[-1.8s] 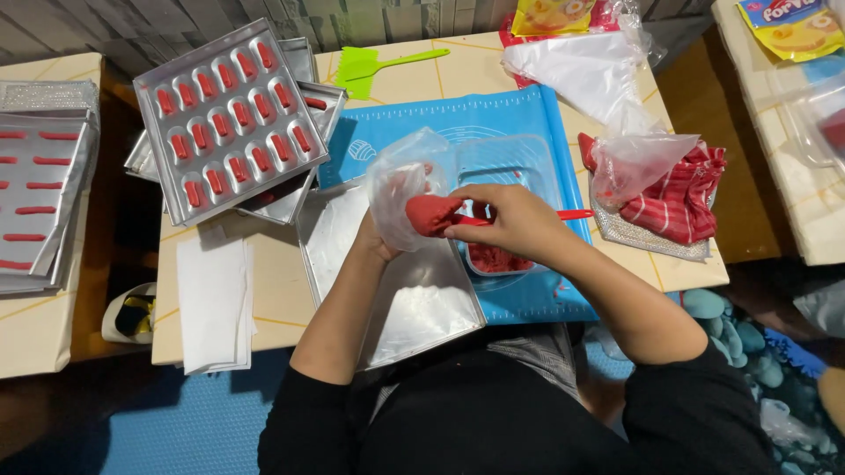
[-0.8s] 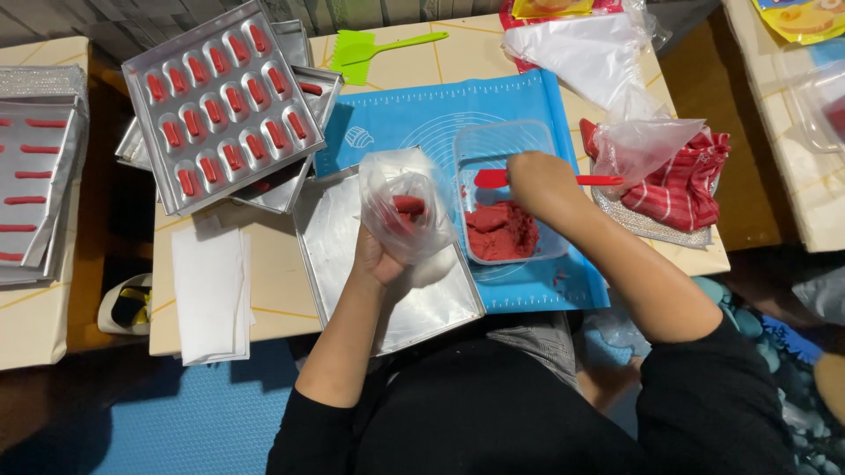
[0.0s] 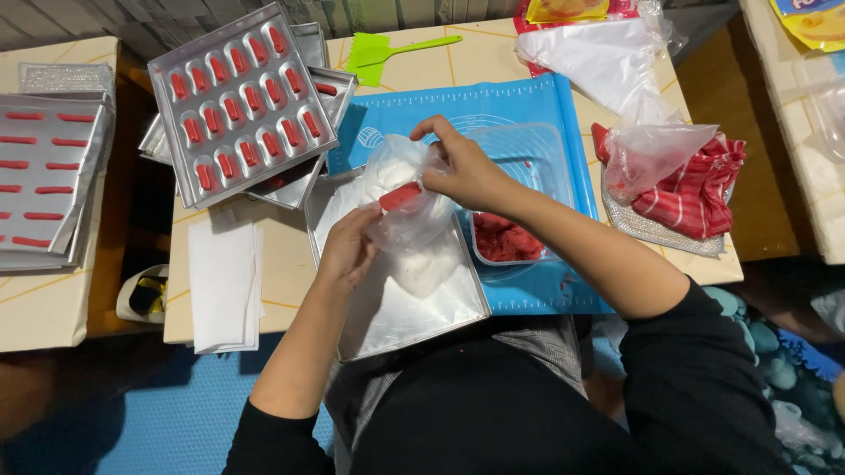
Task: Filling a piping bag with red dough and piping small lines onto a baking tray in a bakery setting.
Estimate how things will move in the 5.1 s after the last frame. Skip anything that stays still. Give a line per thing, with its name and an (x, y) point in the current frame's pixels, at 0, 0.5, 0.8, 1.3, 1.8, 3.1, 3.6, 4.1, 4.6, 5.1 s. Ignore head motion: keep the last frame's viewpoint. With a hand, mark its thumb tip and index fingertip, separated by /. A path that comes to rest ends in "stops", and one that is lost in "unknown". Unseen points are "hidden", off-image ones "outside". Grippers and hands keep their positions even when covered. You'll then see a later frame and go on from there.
clear piping bag with red dough: (403, 201) (390, 176) (388, 169) (375, 173) (373, 167) (393, 180) (393, 193) (395, 229) (410, 227) (409, 226)
left hand: (374, 209)/(375, 211) (342, 181)/(345, 181) (337, 178)/(340, 177) (330, 168)/(335, 168) (318, 176)/(316, 175) (347, 193)/(350, 196) (336, 184)/(341, 183) (331, 198)/(345, 207) (362, 208)/(372, 178) (376, 201)/(390, 179)
right hand: (432, 180)/(415, 138) (428, 169)/(412, 114) (436, 165)/(420, 109) (403, 189)/(400, 146) (409, 165)/(399, 118) (418, 161)/(410, 132) (422, 169)/(416, 162) (419, 200)/(421, 190) (451, 184)/(430, 168) (432, 192)/(404, 184)

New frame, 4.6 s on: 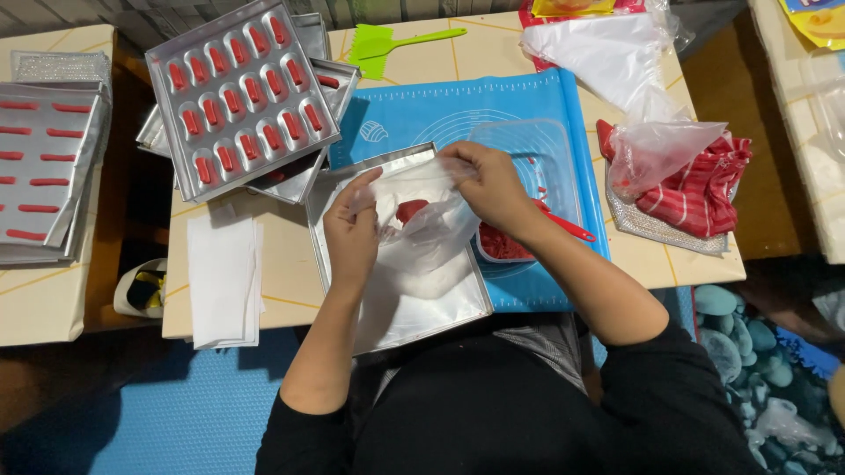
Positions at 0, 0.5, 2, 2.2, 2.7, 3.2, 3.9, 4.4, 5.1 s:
clear piping bag with red dough: (416, 218) (415, 217) (421, 209) (426, 227) (395, 254) stops
stack of white paper sheets: (224, 280) (224, 280) (224, 280) (224, 280) (224, 280) (224, 280) (235, 276) (251, 273) (252, 274)
red striped towel: (697, 193) (697, 193) (697, 193) (697, 193) (697, 193) (697, 193) (697, 193) (676, 173) (683, 180)
left hand: (369, 198)/(379, 168) (382, 191)/(397, 169) (376, 181)/(385, 201) (399, 206)/(404, 215) (353, 235)/(364, 226) (303, 259)/(302, 244) (237, 260)/(203, 266) (244, 261)/(228, 262) (206, 260)/(174, 251)
right hand: (460, 175)/(438, 159) (440, 183)/(412, 174) (442, 172)/(433, 154) (500, 151)/(495, 133) (692, 232)/(699, 244) (683, 228)/(685, 248) (699, 219)/(749, 211) (674, 191)/(685, 178) (724, 199)/(725, 231)

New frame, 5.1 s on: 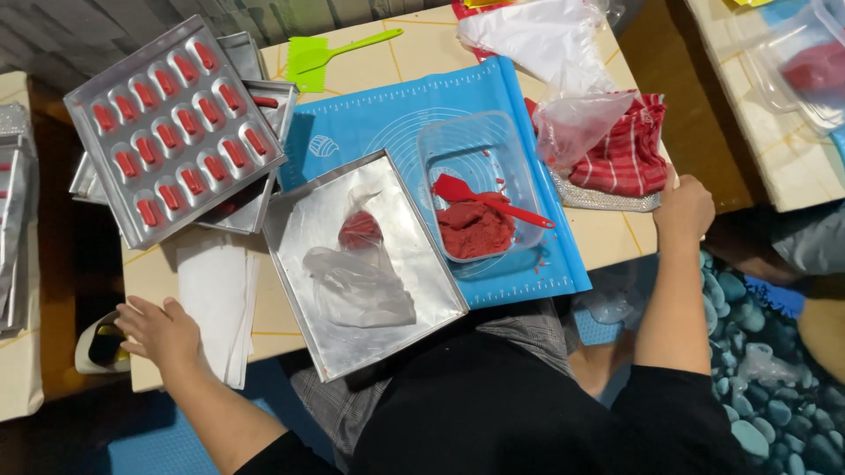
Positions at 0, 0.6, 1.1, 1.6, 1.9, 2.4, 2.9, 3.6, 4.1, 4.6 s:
clear piping bag with red dough: (360, 270) (360, 270) (383, 261) (379, 269) (376, 276) (368, 273) (369, 265) (381, 260) (376, 257) (388, 254)
red silicone spatula: (490, 202) (490, 202) (490, 202) (490, 202) (490, 202) (490, 202) (490, 202) (490, 202) (490, 202) (482, 177)
left hand: (165, 305)/(128, 302) (329, 313)/(283, 249) (351, 261)/(350, 236) (366, 288)/(352, 273) (332, 272)/(335, 264) (305, 273)/(323, 264) (344, 261)/(356, 238) (316, 227)/(349, 218) (319, 206)/(348, 230) (366, 186)/(366, 216)
right hand: (671, 165)/(677, 194) (614, 172)/(615, 165) (586, 190)/(580, 193) (392, 247)/(372, 233) (385, 233)/(372, 229) (369, 242)/(362, 240) (381, 249)/(380, 206) (380, 270)/(374, 254) (433, 227)/(427, 203) (504, 193)/(490, 177)

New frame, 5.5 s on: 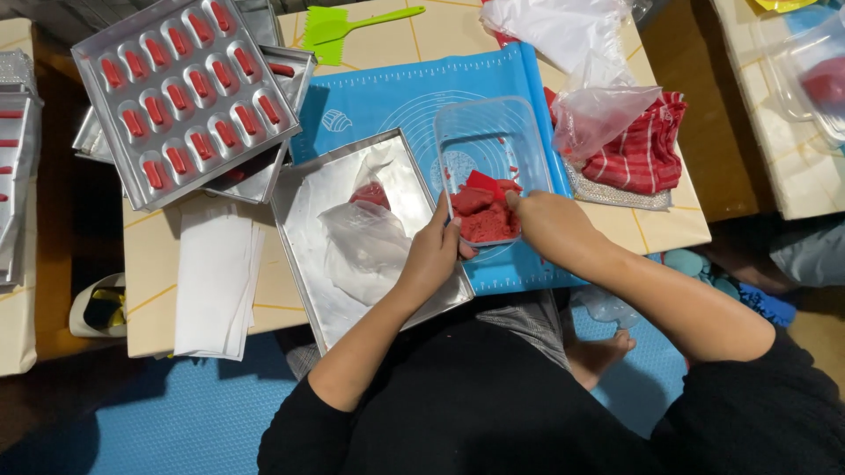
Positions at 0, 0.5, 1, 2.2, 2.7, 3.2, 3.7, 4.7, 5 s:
red silicone spatula: (512, 194) (500, 202) (510, 213) (510, 213) (510, 213) (510, 213) (510, 213) (501, 209) (502, 200)
left hand: (455, 219)/(443, 194) (456, 220)/(445, 191) (456, 226)/(443, 192) (319, 325)/(308, 315) (297, 327)/(286, 316) (319, 332)/(310, 322) (316, 315)/(277, 301) (463, 231)/(448, 200) (460, 231)/(444, 202)
right hand: (531, 214)/(514, 204) (507, 209)/(489, 206) (663, 123)/(715, 114) (558, 202)/(574, 198) (589, 194)/(593, 191) (581, 197)/(588, 194) (598, 186)/(603, 183) (511, 211)/(513, 213) (518, 203)/(516, 202)

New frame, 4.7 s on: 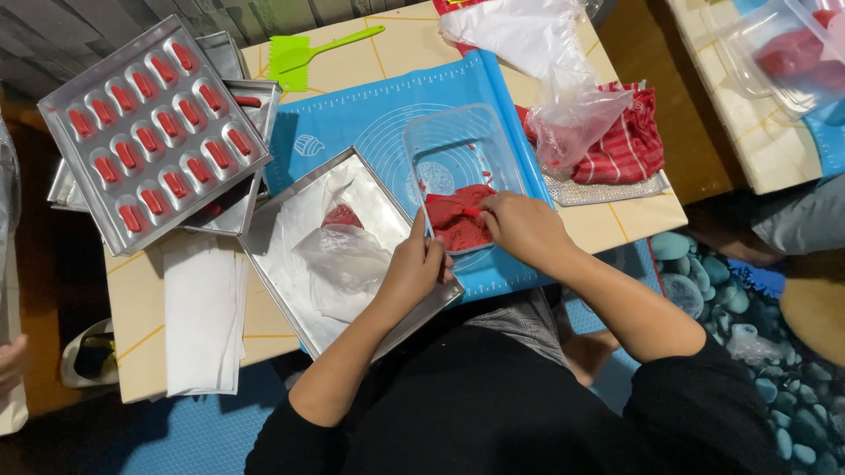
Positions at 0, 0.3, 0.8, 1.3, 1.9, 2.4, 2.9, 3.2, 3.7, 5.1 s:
clear piping bag with red dough: (342, 257) (342, 257) (342, 257) (342, 257) (342, 257) (342, 257) (342, 257) (342, 257) (349, 267) (330, 217)
red silicone spatula: (478, 214) (478, 205) (491, 185) (477, 214) (483, 212) (471, 218) (467, 204) (479, 175) (411, 236) hidden
left hand: (439, 240)/(423, 211) (437, 240)/(420, 213) (443, 242)/(415, 209) (444, 243)/(418, 207) (447, 244)/(419, 209) (451, 245)/(421, 209) (458, 282)/(423, 230) (332, 267)/(270, 242) (339, 236)/(334, 227) (287, 172)/(290, 175)
right hand: (486, 216)/(488, 217) (491, 207)/(490, 206) (509, 195)/(509, 192) (495, 217)/(482, 221) (498, 211)/(487, 212) (487, 215)/(478, 216) (459, 203)/(463, 201) (483, 176)/(482, 173) (416, 232)/(420, 240) (354, 203)/(357, 147)

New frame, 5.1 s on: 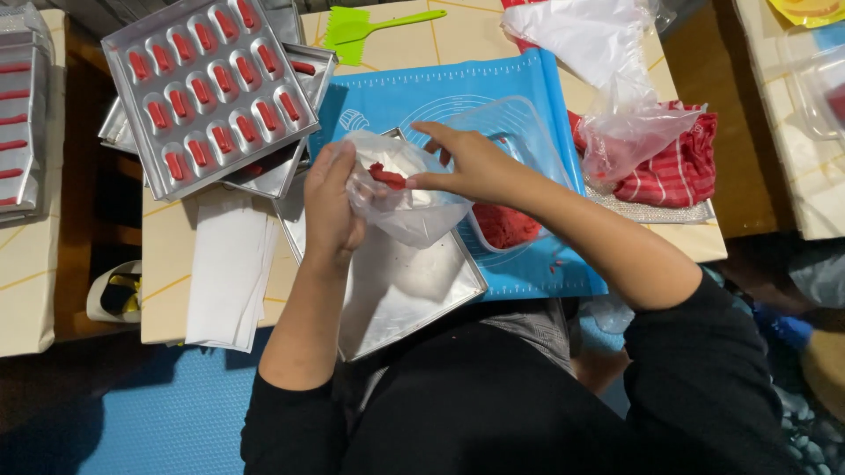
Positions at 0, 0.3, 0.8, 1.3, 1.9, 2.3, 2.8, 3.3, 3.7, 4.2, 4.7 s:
clear piping bag with red dough: (400, 191) (390, 174) (388, 193) (410, 262) (407, 269) (407, 264) (412, 270) (401, 269) stops
black-handled scissors: hidden (711, 250) (711, 250) (711, 250) (704, 238) (697, 251) (701, 256) (405, 217) (407, 223) stops
left hand: (349, 141)/(351, 145) (329, 142)/(332, 137) (332, 161)/(330, 165) (380, 310)/(378, 276) (381, 182)/(389, 185) (389, 174)/(398, 176) (380, 188)/(390, 191) (363, 192)/(375, 197) (373, 195)/(382, 201) (375, 195)/(384, 203) (372, 196)/(386, 178)
right hand: (409, 183)/(417, 127) (415, 138)/(447, 141) (418, 149)/(415, 147) (556, 252)/(544, 244) (729, 251)/(721, 226) (717, 274)/(714, 245) (695, 303)/(682, 261) (407, 247)/(415, 231) (412, 248)/(412, 237) (416, 249)/(415, 237) (415, 250)/(407, 243)

